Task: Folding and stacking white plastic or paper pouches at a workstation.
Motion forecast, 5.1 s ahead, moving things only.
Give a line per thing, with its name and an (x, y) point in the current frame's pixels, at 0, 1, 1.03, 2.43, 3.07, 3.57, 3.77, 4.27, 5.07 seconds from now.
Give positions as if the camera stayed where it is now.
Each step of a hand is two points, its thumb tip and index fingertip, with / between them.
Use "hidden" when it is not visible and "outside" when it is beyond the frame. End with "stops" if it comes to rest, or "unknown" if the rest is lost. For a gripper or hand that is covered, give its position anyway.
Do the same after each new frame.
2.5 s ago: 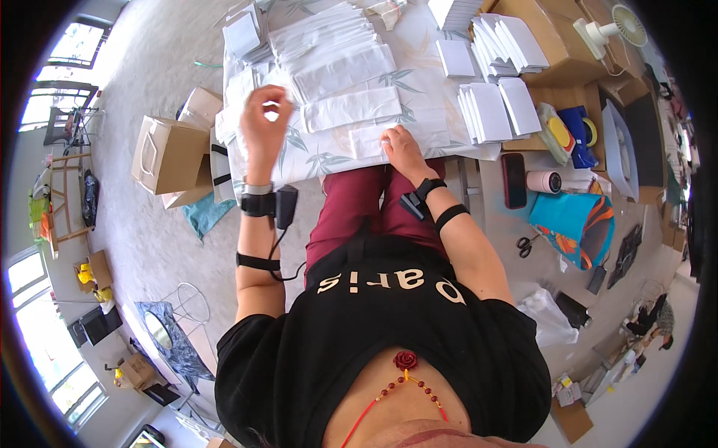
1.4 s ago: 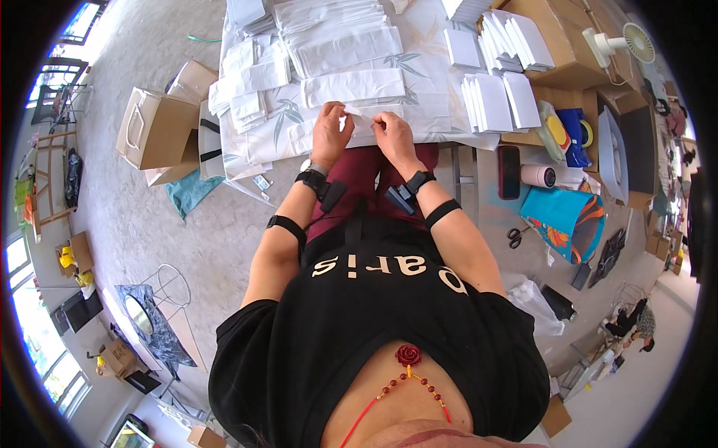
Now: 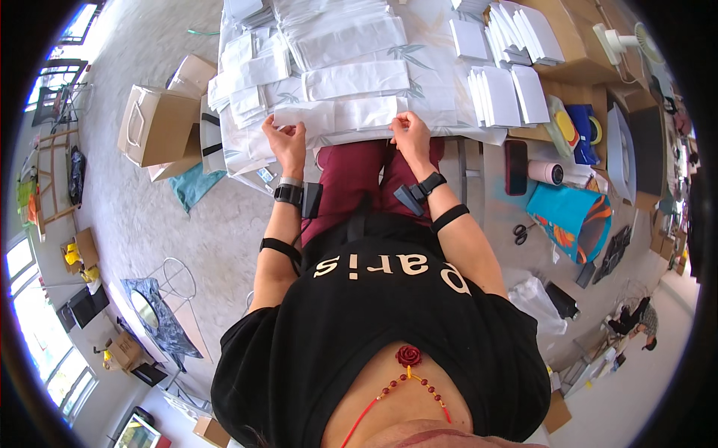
long white plastic pouch strip: (337, 115) (346, 114) (346, 114) (367, 115) (371, 114) (350, 114) (346, 113) (355, 113) (353, 113)
left hand: (300, 124)/(276, 116) (308, 119)/(284, 111) (308, 119)/(285, 111) (403, 123)/(401, 102) (404, 123)/(403, 100) (399, 119)/(399, 104) (380, 96)/(381, 97) (366, 107)/(362, 114) (363, 111)/(357, 120)
right hand: (395, 119)/(394, 121) (405, 123)/(407, 126) (405, 123)/(407, 125) (441, 114)/(454, 109) (445, 104)/(452, 106) (402, 100)/(408, 100) (393, 104)/(396, 102) (410, 108)/(412, 102) (402, 110)/(400, 100)

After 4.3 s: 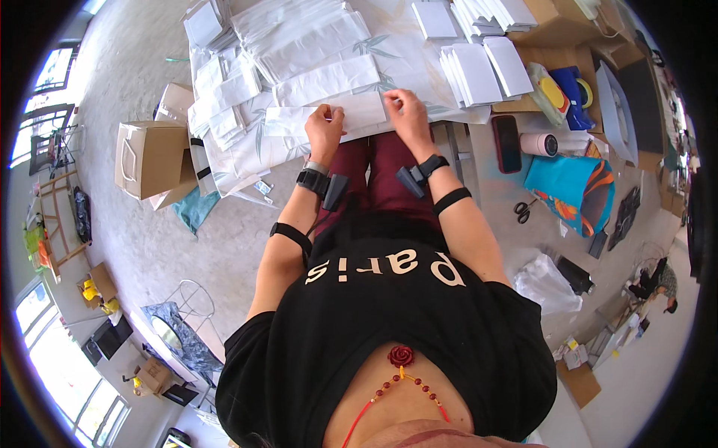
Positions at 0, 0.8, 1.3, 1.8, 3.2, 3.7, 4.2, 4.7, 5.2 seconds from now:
long white plastic pouch strip: (330, 116) (328, 116) (327, 116) (326, 115) (343, 120) (333, 118) (315, 121) (314, 121) (313, 115)
left hand: (340, 108)/(338, 115) (338, 113)/(334, 123) (336, 113)/(333, 121) (334, 113)/(329, 123) (396, 136)/(378, 98) (388, 142)/(371, 102) (376, 135)/(362, 107) (276, 130)/(266, 131) (313, 107)/(288, 98)
right hand: (384, 102)/(385, 95) (377, 105)/(374, 95) (376, 116)/(373, 91) (374, 116)/(372, 93) (393, 112)/(383, 88) (394, 111)/(384, 88) (363, 109)/(357, 95) (361, 114)/(354, 100) (303, 100)/(317, 89)

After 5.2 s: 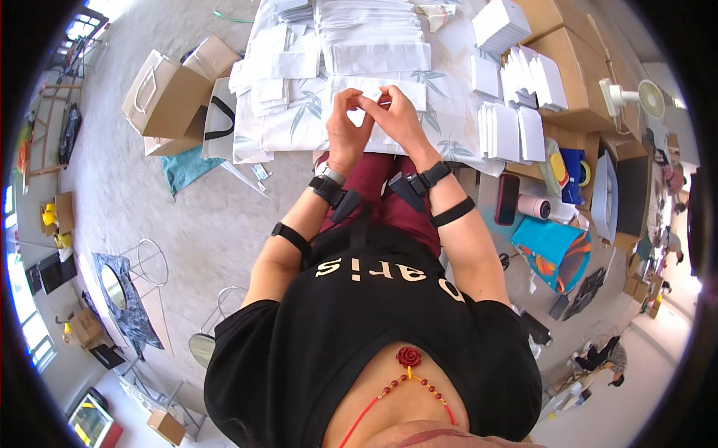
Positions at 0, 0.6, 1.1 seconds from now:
long white plastic pouch strip: (368, 116) (399, 118) (399, 127)
left hand: (372, 110)/(356, 92) (350, 138)/(342, 119) (350, 138)/(351, 128)
right hand: (366, 100)/(377, 95) (449, 111)/(448, 110) (454, 131)/(453, 130)

